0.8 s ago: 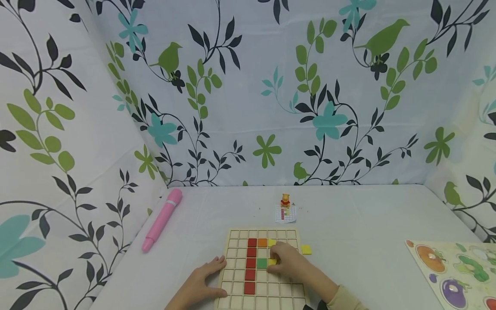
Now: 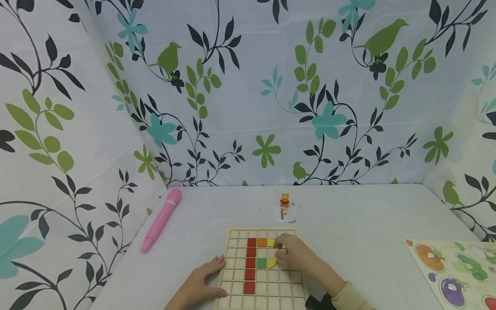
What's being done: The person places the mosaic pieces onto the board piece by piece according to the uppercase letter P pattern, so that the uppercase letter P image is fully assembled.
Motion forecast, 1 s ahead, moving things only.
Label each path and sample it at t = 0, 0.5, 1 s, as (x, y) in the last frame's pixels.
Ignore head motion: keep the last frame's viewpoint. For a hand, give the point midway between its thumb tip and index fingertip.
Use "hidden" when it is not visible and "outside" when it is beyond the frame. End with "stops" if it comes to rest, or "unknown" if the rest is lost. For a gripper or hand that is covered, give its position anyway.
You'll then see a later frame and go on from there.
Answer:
right hand: (271, 250) (296, 242) (301, 249)

